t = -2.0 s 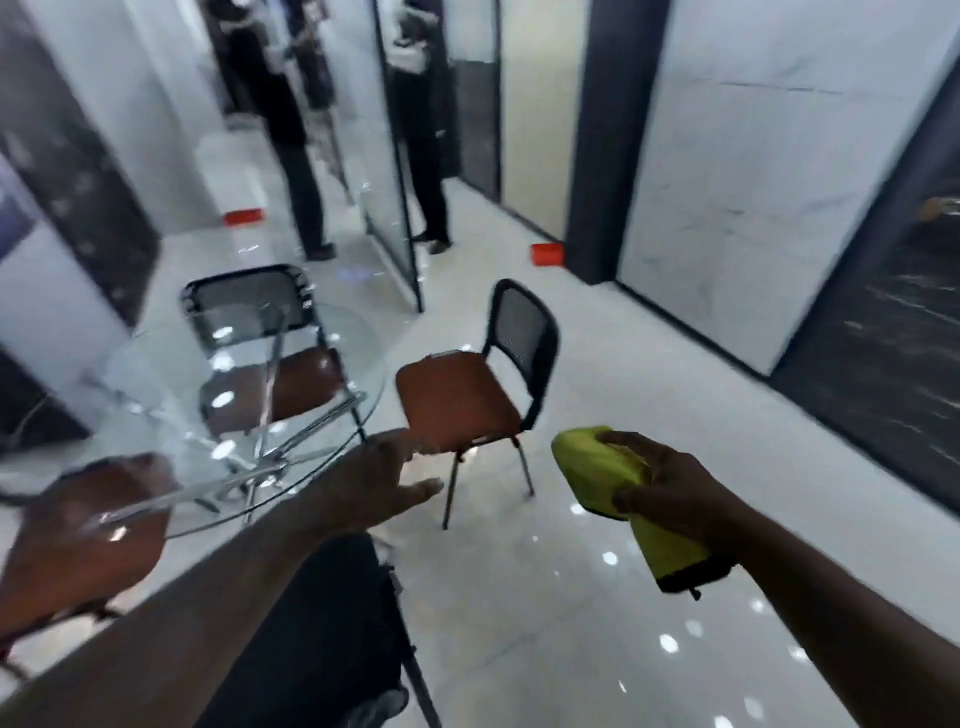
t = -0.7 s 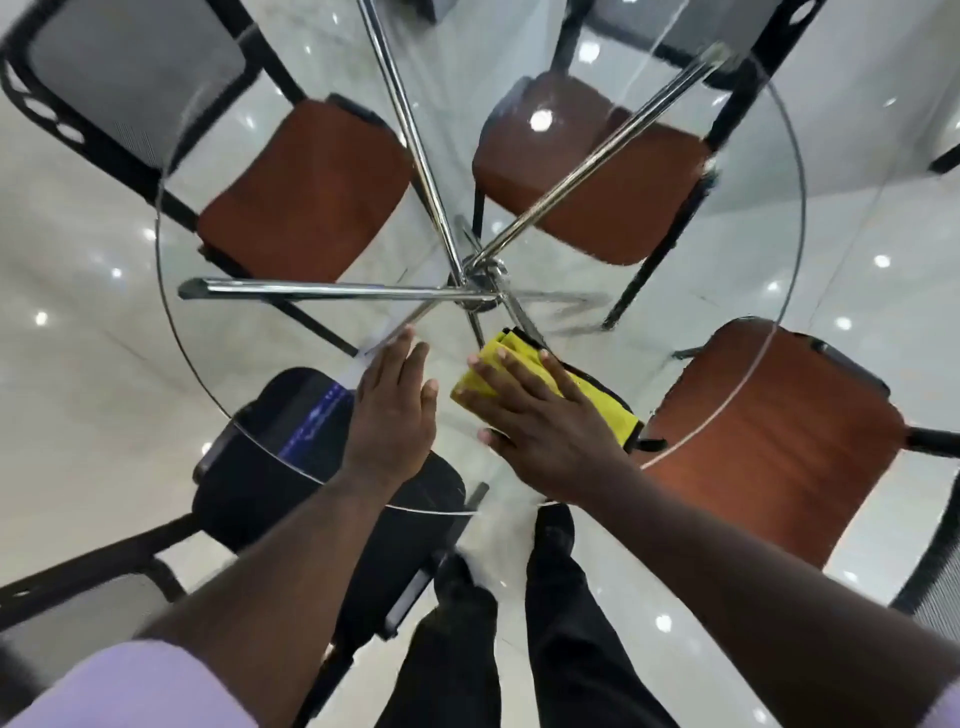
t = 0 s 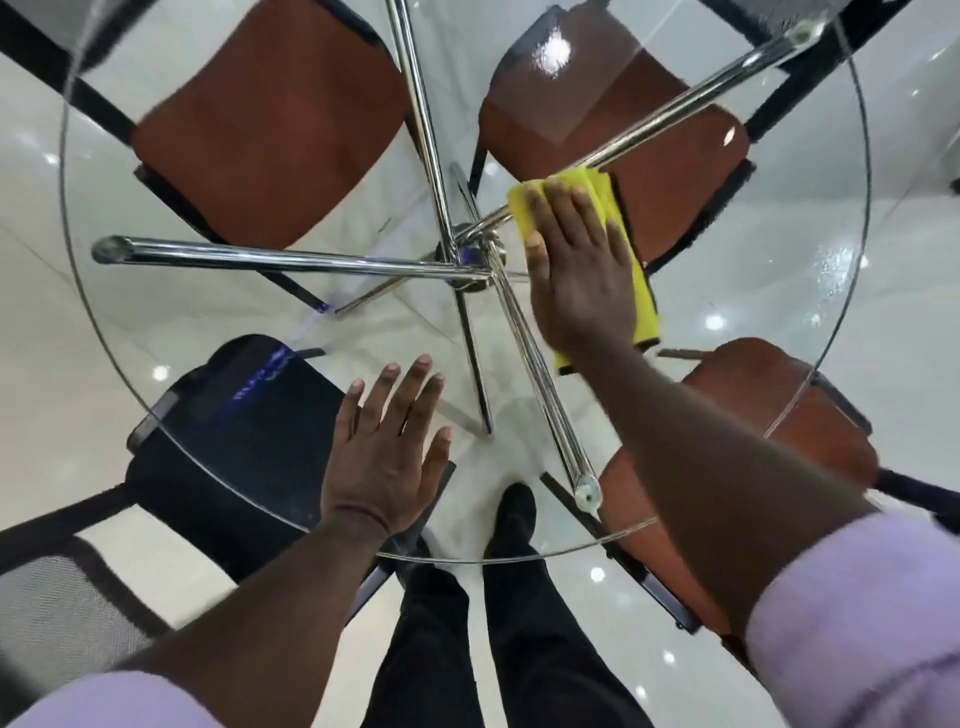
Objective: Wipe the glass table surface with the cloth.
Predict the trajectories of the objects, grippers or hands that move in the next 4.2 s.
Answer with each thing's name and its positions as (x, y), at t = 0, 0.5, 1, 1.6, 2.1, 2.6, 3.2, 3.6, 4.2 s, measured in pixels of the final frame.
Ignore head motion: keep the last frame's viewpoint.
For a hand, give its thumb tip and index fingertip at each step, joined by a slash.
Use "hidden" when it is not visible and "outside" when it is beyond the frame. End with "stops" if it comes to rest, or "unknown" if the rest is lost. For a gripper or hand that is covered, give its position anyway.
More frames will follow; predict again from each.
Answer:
yellow cleaning cloth with black trim: (585, 263) (696, 248) (688, 289) (605, 431) (561, 509) (657, 371) (726, 171) (824, 234) (832, 272)
left hand: (437, 429)/(429, 374) (440, 429)/(428, 375) (437, 434)/(426, 376) (441, 434)/(430, 377) (443, 431)/(432, 380) (559, 294)/(547, 228) stops
right hand: (526, 254)/(524, 202) (656, 222)/(667, 170) (638, 276)/(662, 228) (581, 462)/(560, 422) (510, 536)/(495, 488) (637, 389)/(622, 345) (732, 163)/(724, 118) (778, 221)/(784, 171) (862, 234)/(901, 226)

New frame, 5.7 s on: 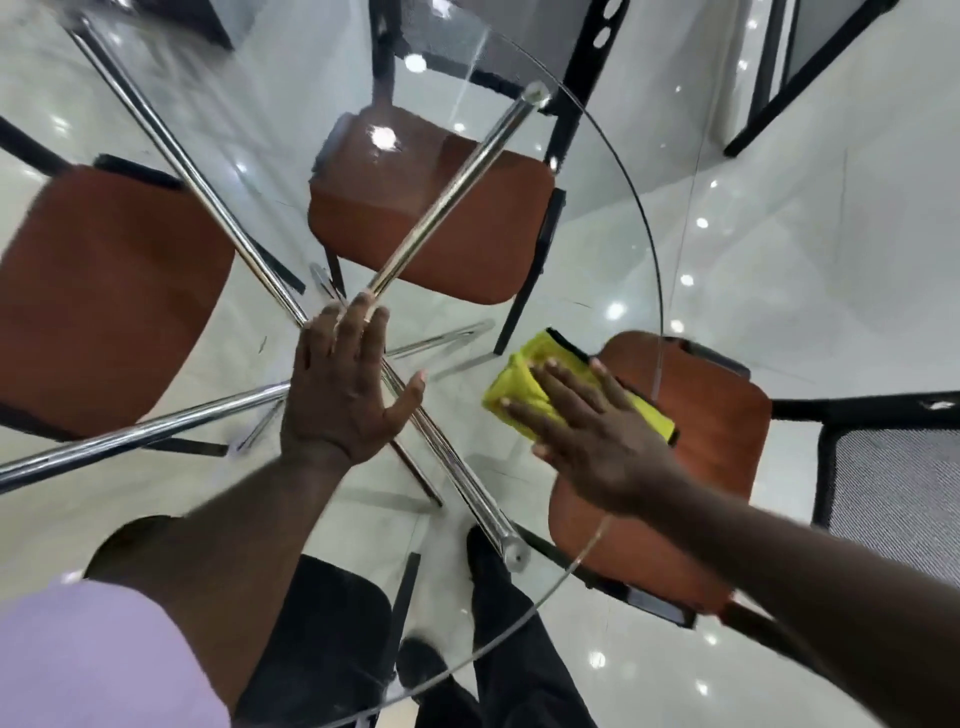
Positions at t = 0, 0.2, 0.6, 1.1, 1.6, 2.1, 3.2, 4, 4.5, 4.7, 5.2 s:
yellow cleaning cloth with black trim: (573, 399) (608, 243) (506, 185) (542, 147) (584, 114) (578, 118) (450, 234) (495, 262) (586, 316) (603, 480) outside
left hand: (414, 369)/(374, 311) (411, 371)/(363, 308) (407, 373)/(361, 309) (411, 374)/(364, 306) (409, 379)/(365, 309) (409, 381)/(363, 314) (278, 452)/(206, 386) (278, 458)/(215, 391) (281, 457)/(221, 390) (323, 523)/(280, 444) outside/(725, 677)
right hand: (537, 442)/(513, 398) (573, 224)/(575, 185) (474, 187)/(452, 150) (519, 145)/(514, 103) (544, 103)/(538, 54) (564, 96)/(582, 67) (426, 246)/(406, 193) (463, 254)/(483, 205) (546, 316)/(570, 269) (562, 484)/(575, 433) outside

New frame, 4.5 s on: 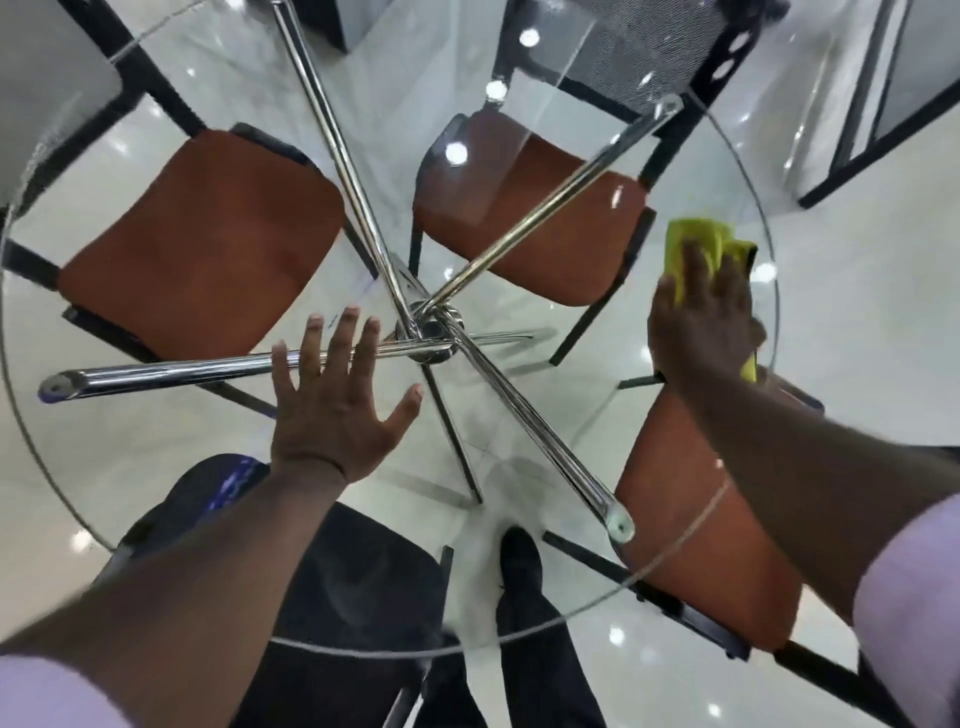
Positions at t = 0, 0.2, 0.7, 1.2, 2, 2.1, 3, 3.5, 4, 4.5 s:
yellow cleaning cloth with black trim: (710, 297) (717, 451) outside hidden outside outside outside outside (780, 78) (665, 129)
left hand: (410, 387)/(367, 317) (456, 446)/(432, 364) outside/(895, 611) unknown
right hand: (670, 292)/(696, 252) (675, 450)/(690, 404) outside unknown

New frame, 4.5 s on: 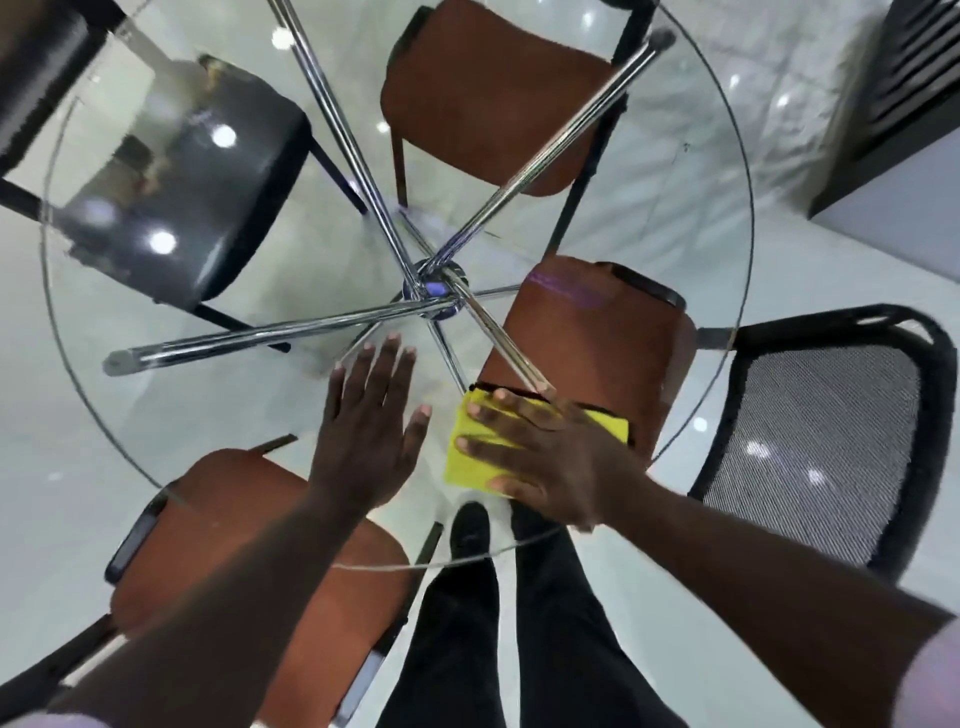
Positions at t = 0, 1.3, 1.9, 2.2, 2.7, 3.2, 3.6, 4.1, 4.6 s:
yellow cleaning cloth with black trim: (533, 443) (642, 161) (692, 267) (654, 306) (704, 314) (734, 328) (694, 72) (725, 142) (619, 100)
left hand: (419, 406)/(403, 351) (458, 366)/(433, 306) (459, 365)/(433, 304) (460, 363)/(436, 305) (579, 263)/(562, 191) (596, 255)/(584, 183) stops
right hand: (496, 479)/(463, 438) (616, 153)/(630, 125) (637, 278)/(665, 234) (619, 326)/(611, 272) (679, 290)/(697, 245) (701, 292)/(756, 256) (686, 32)/(701, 1) (694, 116)/(724, 70) (588, 112)/(574, 74)

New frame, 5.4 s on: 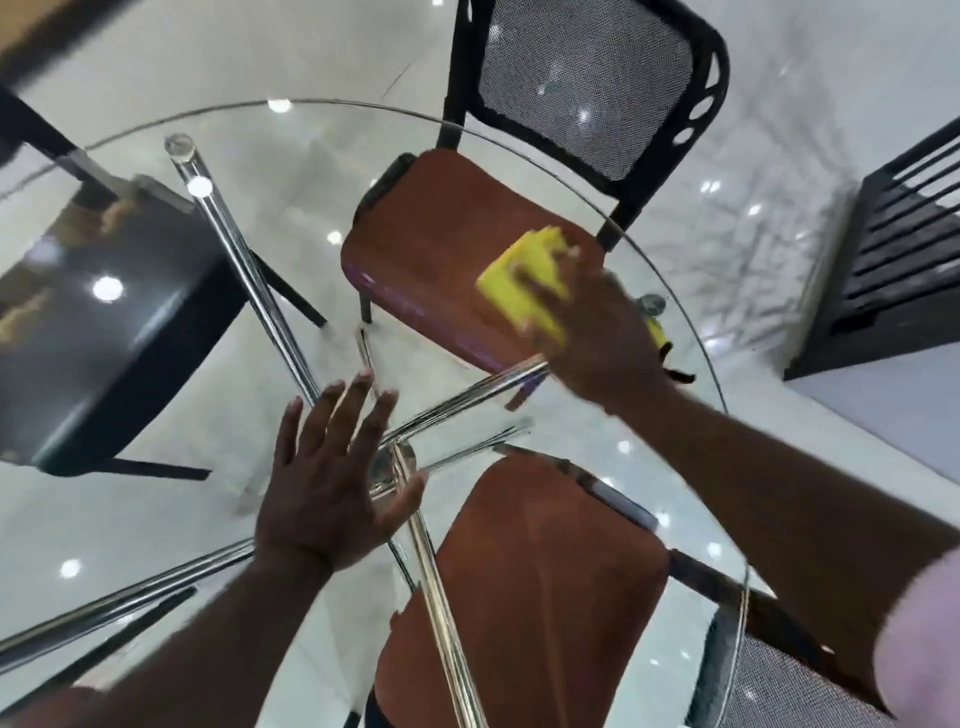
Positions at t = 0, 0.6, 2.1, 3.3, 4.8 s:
yellow cleaning cloth with black trim: (567, 308) (560, 343) (6, 368) (308, 714) outside
left hand: (415, 475)/(384, 392) (408, 469)/(360, 393) (116, 727)/(33, 650) outside/(57, 657) outside
right hand: (538, 312)/(536, 261) (513, 331)/(521, 271) outside (315, 712)/(252, 695) outside

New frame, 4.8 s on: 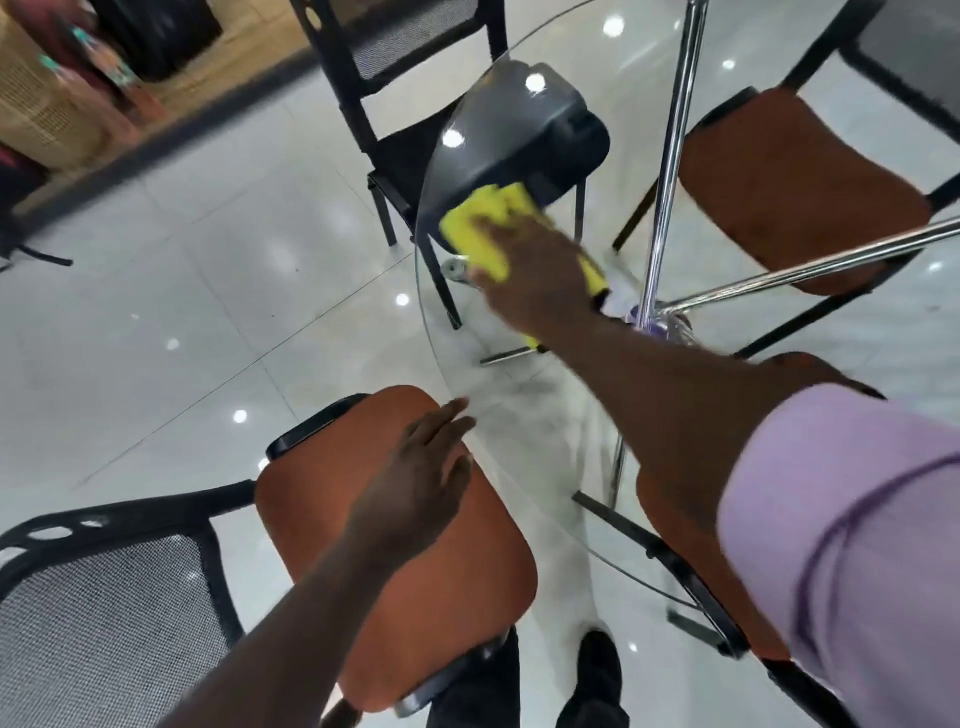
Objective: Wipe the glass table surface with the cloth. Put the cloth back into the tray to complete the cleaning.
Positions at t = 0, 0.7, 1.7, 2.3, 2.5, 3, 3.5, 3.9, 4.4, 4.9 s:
yellow cleaning cloth with black trim: (518, 255) (927, 595) hidden hidden hidden outside outside outside outside outside
left hand: (465, 455)/(469, 413) (696, 634)/(651, 539) unknown
right hand: (484, 267)/(488, 223) (903, 563)/(889, 501) unknown

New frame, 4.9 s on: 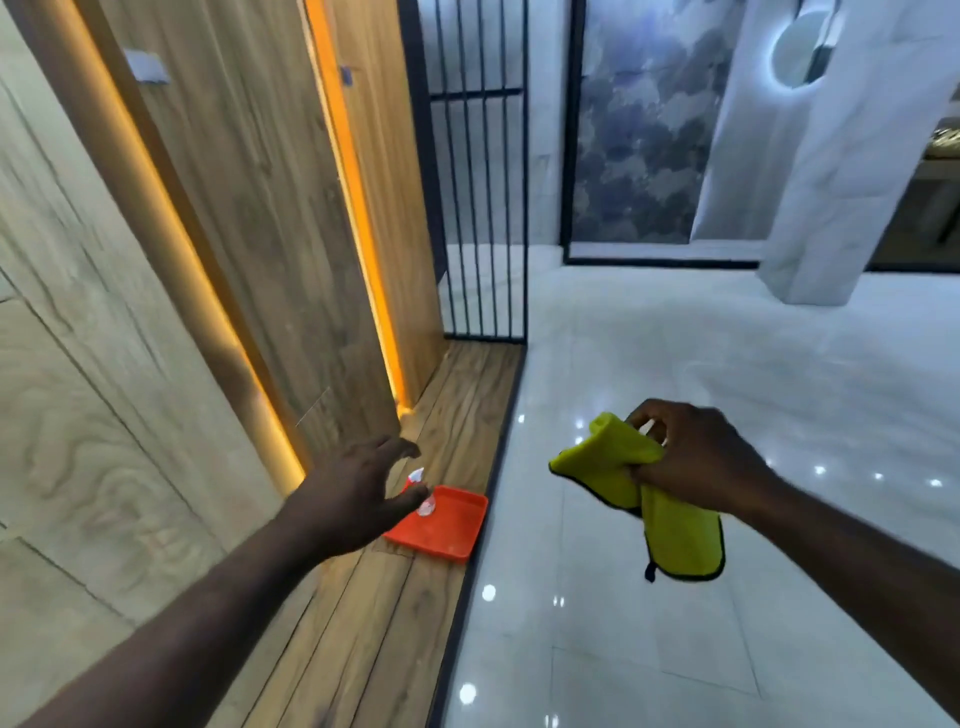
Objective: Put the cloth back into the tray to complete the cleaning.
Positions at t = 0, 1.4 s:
yellow cleaning cloth with black trim: (645, 488) (436, 429)
left hand: (432, 481)/(417, 445) (420, 426)/(407, 436)
right hand: (618, 479)/(612, 440) (456, 431)/(443, 431)

